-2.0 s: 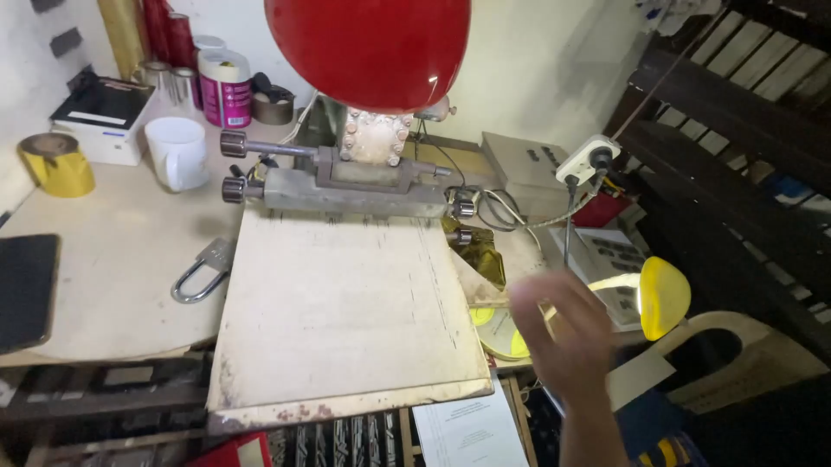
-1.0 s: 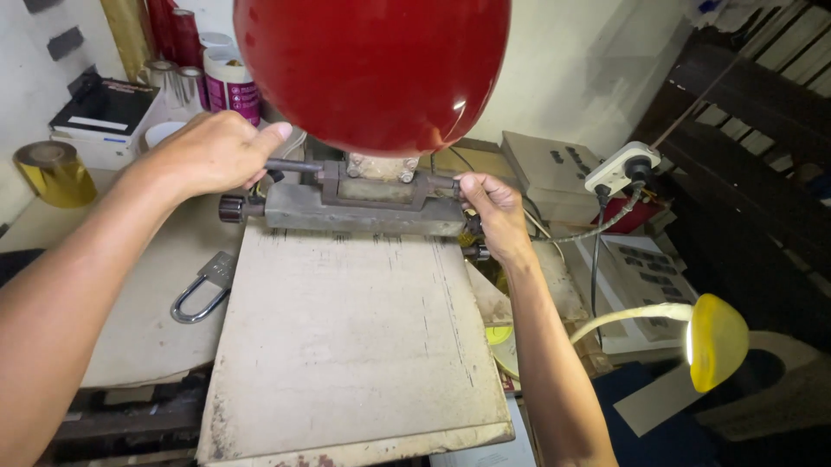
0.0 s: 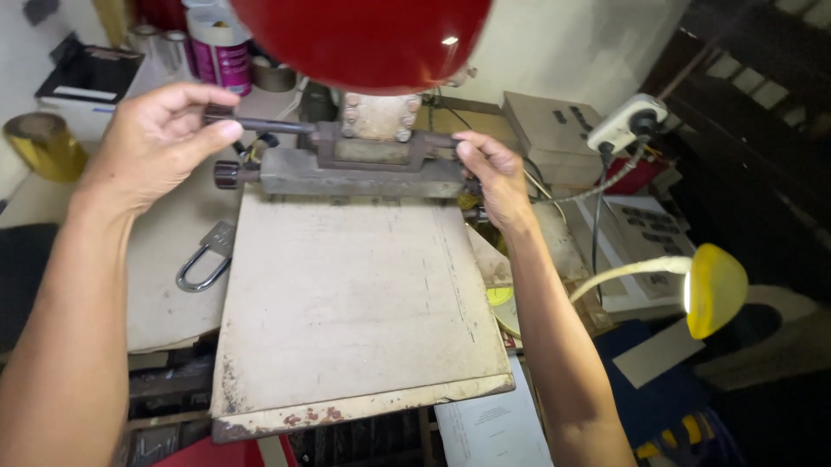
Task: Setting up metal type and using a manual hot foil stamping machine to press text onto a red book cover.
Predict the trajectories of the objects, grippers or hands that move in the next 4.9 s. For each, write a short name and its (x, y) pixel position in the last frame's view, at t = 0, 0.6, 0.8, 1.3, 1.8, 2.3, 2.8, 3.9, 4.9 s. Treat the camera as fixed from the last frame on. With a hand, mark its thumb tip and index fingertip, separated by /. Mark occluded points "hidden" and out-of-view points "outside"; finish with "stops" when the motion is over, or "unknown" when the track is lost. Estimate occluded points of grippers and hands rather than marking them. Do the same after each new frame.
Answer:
red book cover with pale strip: (234, 454) (234, 454) (234, 454) (234, 454) (234, 454) (234, 454) outside outside (349, 319)
metal type holder bar: (361, 176) (361, 176) (361, 176) (369, 194) (374, 183) (367, 191) (364, 184) stops
long screw rod with black knob: (241, 122) (236, 122) (233, 129) (231, 140) stops
black clamp knob: (473, 188) (473, 188) (473, 188) (503, 195) (510, 186) (484, 197) (486, 194) stops
row of metal type: hidden hidden hidden (381, 213) (387, 205) (377, 198) (367, 192) hidden hidden
left hand: (237, 128)/(235, 96) (205, 102)/(216, 86) (207, 110)/(184, 138) (209, 131)/(232, 180) (198, 119)/(230, 167) (177, 195)/(191, 185) outside outside (299, 420)/(325, 409)
right hand: (463, 149)/(458, 139) (472, 145)/(466, 141) (473, 142)/(477, 158) (502, 132)/(489, 124) (518, 117)/(509, 110) (492, 139)/(486, 131) (493, 172)/(496, 172) outside (478, 353)/(472, 297)

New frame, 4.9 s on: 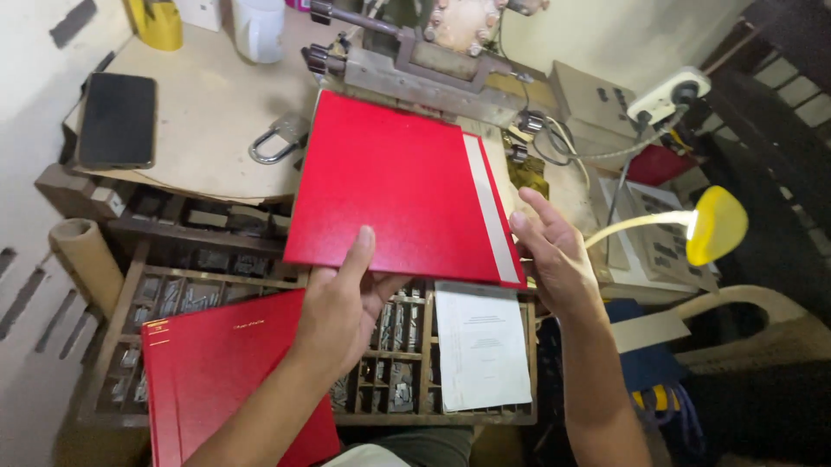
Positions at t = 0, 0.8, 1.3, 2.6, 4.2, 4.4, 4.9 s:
red book cover with pale strip: (403, 192) (393, 195) (393, 195) (414, 186) (411, 276) stops
left hand: (367, 238)/(383, 241) (172, 120)/(88, 86) unknown
right hand: (510, 221)/(506, 195) (522, 233)/(534, 198) (547, 116)/(552, 115) (531, 102)/(519, 122) (441, 171)/(437, 138) (433, 170)/(426, 133) (452, 170)/(452, 134)

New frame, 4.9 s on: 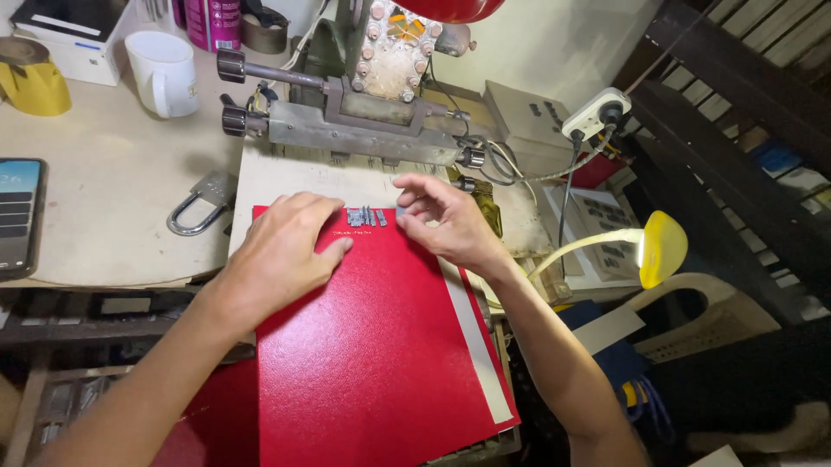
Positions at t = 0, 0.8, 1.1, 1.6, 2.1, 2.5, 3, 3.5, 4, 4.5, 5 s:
left hand: (343, 243)/(346, 205) (347, 227)/(353, 199) (343, 226)/(353, 201) (346, 232)/(353, 208) (348, 225)/(359, 206) (335, 223)/(347, 197) (351, 230)/(351, 207) (364, 231)/(354, 212) (353, 235)/(348, 215) (361, 229)/(352, 215) (362, 232)/(356, 218)
right hand: (401, 221)/(396, 184) (380, 224)/(369, 186) (403, 201)/(393, 176) (383, 226)/(371, 180) (375, 229)/(361, 183) (392, 229)/(379, 181) (387, 232)/(377, 181) (395, 228)/(392, 183) stops

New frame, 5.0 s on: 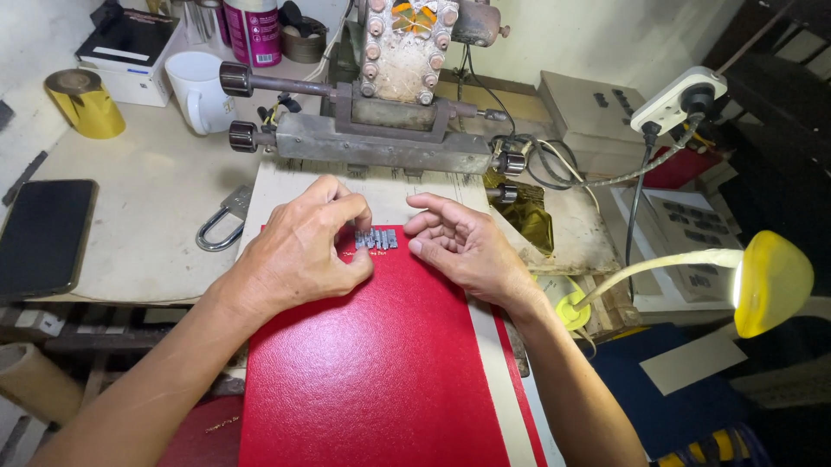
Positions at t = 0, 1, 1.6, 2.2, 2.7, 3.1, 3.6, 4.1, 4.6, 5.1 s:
single metal type piece: hidden (429, 274) (476, 441) (427, 411) (456, 360) hidden hidden hidden hidden (455, 366)
cardboard tray with rows of type: hidden hidden hidden hidden hidden hidden hidden (353, 358) (363, 361) (374, 371)
left hand: (367, 254)/(363, 237) (404, 390)/(398, 296) outside/(359, 400) outside (286, 384)/(282, 357) (295, 377)/(297, 365) (300, 371)/(308, 360) (304, 384)/(307, 358) (309, 404)/(289, 349) (308, 416)/(288, 368)
right hand: (411, 246)/(409, 199) (444, 281)/(432, 273) (478, 451)/(477, 438) (422, 419)/(428, 404) (461, 354)/(464, 355) (455, 342)/(461, 347) (444, 338)/(448, 333) (447, 336)/(459, 341) (454, 347)/(466, 353) (460, 367)/(478, 351)

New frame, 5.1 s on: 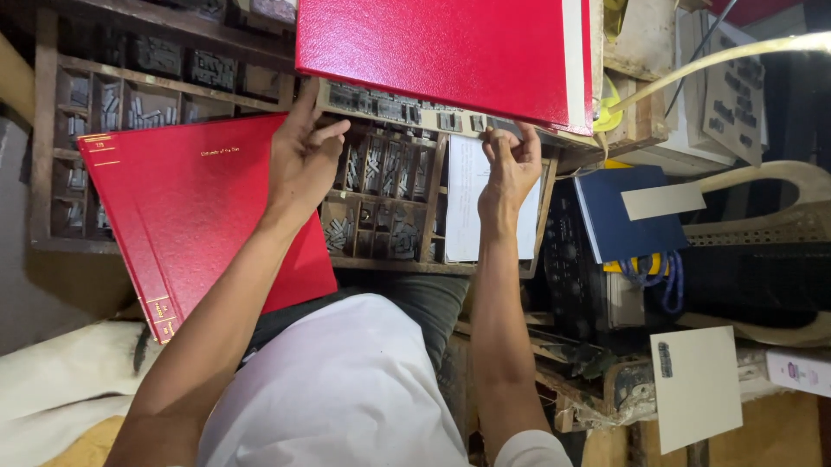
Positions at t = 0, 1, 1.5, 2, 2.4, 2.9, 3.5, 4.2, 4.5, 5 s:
single metal type piece: (490, 131) hidden hidden hidden hidden hidden (498, 167) (495, 196) stops
cardboard tray with rows of type: (409, 112) (403, 143) hidden hidden hidden (406, 142) (414, 154) (403, 172) stops
left hand: (335, 140)/(315, 79) (313, 128)/(322, 124) (301, 136)/(299, 114) (293, 126)/(306, 118) (298, 105)/(315, 94) (298, 126)/(310, 119) (328, 149)/(339, 123) (320, 189)/(325, 157) (321, 187)/(325, 157) (322, 182)/(309, 138)
right hand: (498, 129)/(516, 121) (505, 146)/(522, 133) (507, 160)/(517, 150) (514, 147)/(524, 133) (521, 138)/(532, 122) (514, 125)/(530, 111) (513, 172)/(525, 156) (504, 203)/(516, 187) stops

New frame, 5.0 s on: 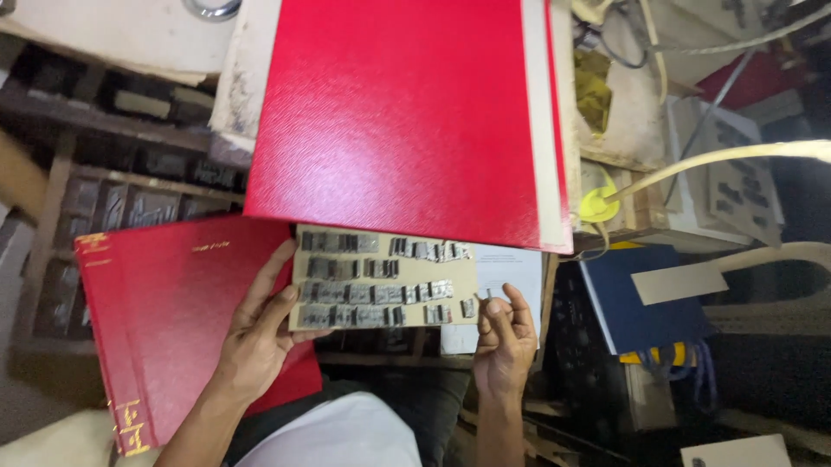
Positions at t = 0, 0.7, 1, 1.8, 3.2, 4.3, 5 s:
single metal type piece: (486, 296) (484, 294) (484, 293) (482, 292) (470, 283) (434, 270) (454, 279)
right hand: (493, 306)/(506, 287) (494, 305)/(504, 286) (494, 304)/(505, 285) (491, 302)/(502, 284) (477, 293)/(500, 274) (438, 281)/(459, 251) (461, 293)/(485, 268)

